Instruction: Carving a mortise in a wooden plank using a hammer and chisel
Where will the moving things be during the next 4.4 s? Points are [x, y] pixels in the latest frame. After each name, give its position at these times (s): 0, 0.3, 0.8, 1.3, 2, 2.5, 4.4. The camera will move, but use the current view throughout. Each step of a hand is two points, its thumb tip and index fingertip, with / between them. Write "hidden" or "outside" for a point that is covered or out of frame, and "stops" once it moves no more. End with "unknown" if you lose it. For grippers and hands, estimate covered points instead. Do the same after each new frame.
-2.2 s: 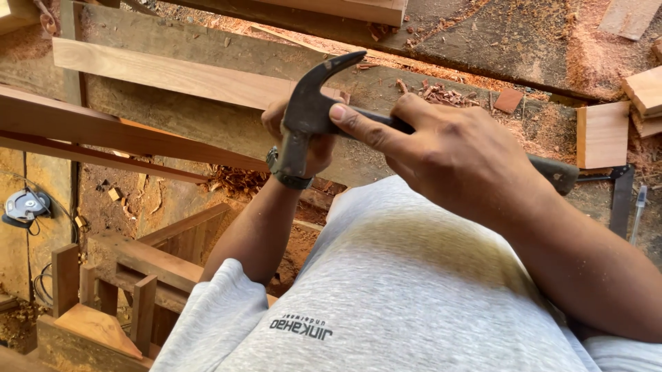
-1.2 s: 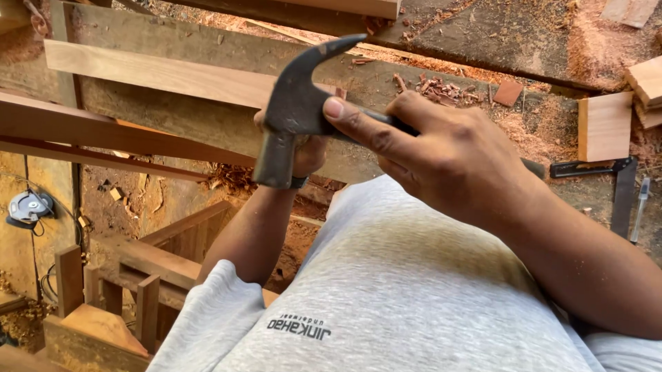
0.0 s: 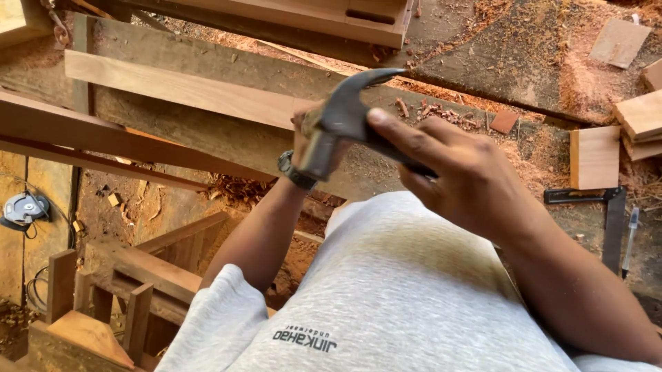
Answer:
claw hammer: [388, 145] [482, 151] [492, 195] [494, 195] [493, 194] [501, 188] [444, 202]
wooden-handled chisel: [310, 122] [299, 84] [281, 114] [288, 154] [234, 140] [174, 124] [513, 177]
wooden plank with a mortise slot: [205, 92] [205, 92] [201, 93] [200, 124] [191, 123] [201, 117] [186, 91]
left hand: [351, 127]/[337, 114] [330, 73]/[323, 75] [307, 131]/[310, 101] [299, 153]/[299, 136] [264, 150]/[253, 110] [178, 118]/[204, 102] unknown
right hand: [406, 159]/[382, 115] [462, 163]/[481, 118] [478, 204]/[499, 181] [477, 201]/[500, 181] [479, 202]/[495, 184] [483, 191]/[507, 180] [474, 165]/[475, 174]

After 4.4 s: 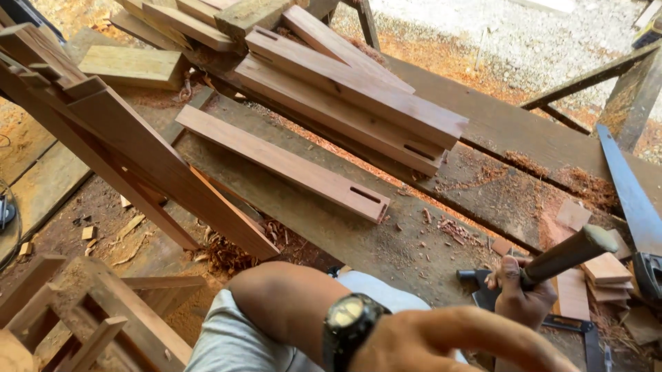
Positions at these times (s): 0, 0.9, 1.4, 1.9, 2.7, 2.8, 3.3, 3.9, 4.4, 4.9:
claw hammer: [488, 292] [488, 292] [488, 292] [488, 292] [482, 311] [466, 320] [451, 322] [451, 321] [450, 317] [479, 315]
wooden-handled chisel: [538, 271] [519, 288] [479, 277] [445, 248] [402, 154] [408, 164] [405, 186] [404, 194] [405, 189] [403, 194]
right hand: [509, 257]/[508, 265] [491, 271]/[488, 281] [457, 258]/[450, 269] [421, 236]/[422, 239] [459, 322]/[490, 336] [446, 329]/[463, 344] [410, 331]/[412, 344] [411, 332]/[413, 342] [408, 332]/[413, 338] [421, 322]/[426, 325]

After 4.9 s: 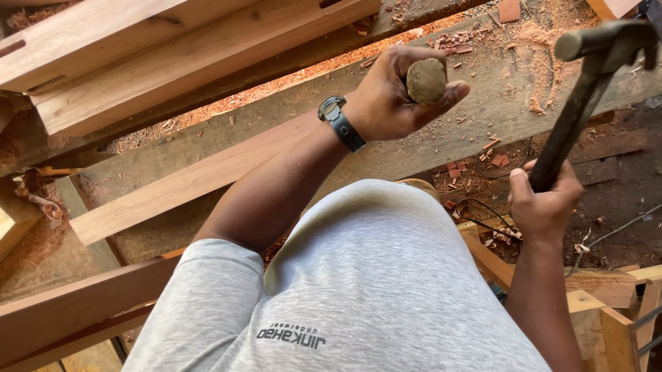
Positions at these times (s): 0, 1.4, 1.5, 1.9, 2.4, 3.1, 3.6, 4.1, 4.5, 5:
claw hammer: [574, 109] [508, 108] [459, 124] [497, 105] [482, 106] [454, 128] [454, 128] [456, 121] [596, 102] [600, 100]
wooden-handled chisel: [425, 83] [413, 90] [411, 90] [403, 91] [394, 92] hidden hidden hidden [399, 84] [398, 90]
left hand: [469, 91]/[427, 102] [444, 94]/[420, 85] [438, 94]/[420, 78] [433, 101]/[425, 100] [412, 89]/[392, 96] [429, 96]/[398, 100] [428, 102]/[393, 104] [405, 75]/[406, 78] [426, 103]/[417, 79] [433, 98]/[423, 104]
right hand: [516, 169]/[524, 169] [537, 188]/[553, 160] [518, 192]/[527, 161] [529, 193]/[547, 162] [522, 191]/[539, 162] [517, 198]/[527, 172] [517, 193]/[527, 168] [519, 192]/[537, 168] [551, 185]/[584, 182] [552, 179]/[581, 180]

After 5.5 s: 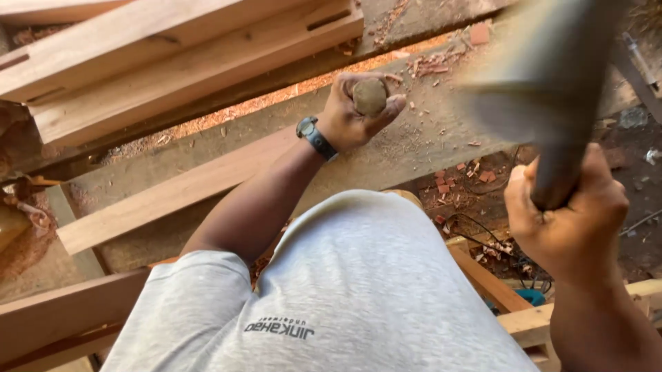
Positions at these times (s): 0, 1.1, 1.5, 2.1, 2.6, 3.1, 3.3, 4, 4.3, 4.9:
claw hammer: [567, 109] [451, 113] [504, 94] [601, 141] [564, 119] [504, 103] [437, 131] [418, 155] [426, 143] [465, 123]
wooden-handled chisel: [369, 97] [368, 100] [368, 100] [369, 99] [367, 101] [364, 108] hidden hidden hidden [247, 48]
left hand: [403, 104]/[383, 115] [396, 111]/[375, 119] [404, 106]/[383, 113] [404, 107]/[382, 118] [404, 108]/[382, 120] [400, 110]/[378, 117] [395, 117]/[376, 118] [384, 113]/[373, 115] [375, 123]/[364, 100] [238, 15]/[232, 31]
right hand: [516, 175]/[538, 178] [483, 189]/[488, 172] [504, 181]/[518, 182] [514, 171]/[529, 174] [511, 174]/[527, 179] [501, 182]/[514, 185] [481, 189]/[494, 173] [466, 204]/[475, 183] [467, 195]/[476, 184] [456, 164]/[471, 163]

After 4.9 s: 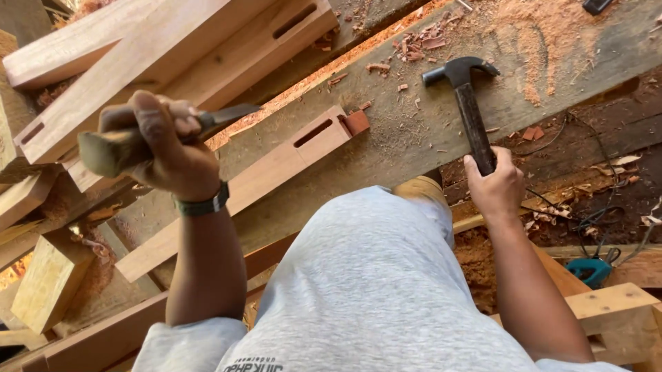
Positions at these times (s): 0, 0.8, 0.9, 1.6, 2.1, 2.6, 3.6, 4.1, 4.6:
claw hammer: [471, 114] [442, 124] [442, 124] [442, 124] [442, 124] [442, 124] [442, 124] [442, 124] [455, 143]
wooden-handled chisel: [171, 132] [156, 167] [156, 169] [170, 194] [165, 252] [240, 315] [158, 293] [242, 153] [348, 141]
left hand: [146, 107]/[151, 119] [169, 134]/[181, 148] [171, 135]/[183, 148] [184, 164]/[196, 173] [187, 218]/[200, 227] [259, 273]/[269, 282] [169, 286]/[190, 294] [264, 144]/[264, 115] [392, 164]/[356, 158]
right hand: [468, 159]/[486, 154] [365, 135]/[368, 129] [370, 133]/[370, 123] [349, 145]/[341, 129] [347, 142]/[337, 127] [344, 129]/[342, 121] unknown

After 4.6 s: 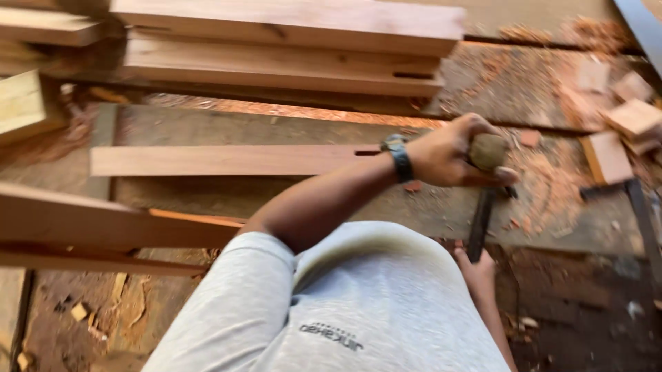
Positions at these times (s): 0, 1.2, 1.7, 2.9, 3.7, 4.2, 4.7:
claw hammer: [482, 215] [485, 206] [505, 198] [557, 182] [550, 185] [559, 184] [576, 161]
wooden-handled chisel: [486, 154] [461, 149] [452, 138] [439, 135] [444, 136] [443, 129] [434, 121]
left hand: [513, 182]/[479, 169] [489, 171]/[455, 165] [471, 159]/[463, 135] [448, 163]/[448, 124] [458, 161]/[459, 123] [459, 155]/[456, 121] [449, 160]/[449, 138]
right hand: [458, 249]/[464, 252] [457, 244]/[463, 249] [484, 237]/[500, 225] [512, 264]/[559, 235] [516, 266]/[553, 233] [520, 267]/[563, 234] [514, 257]/[551, 221]

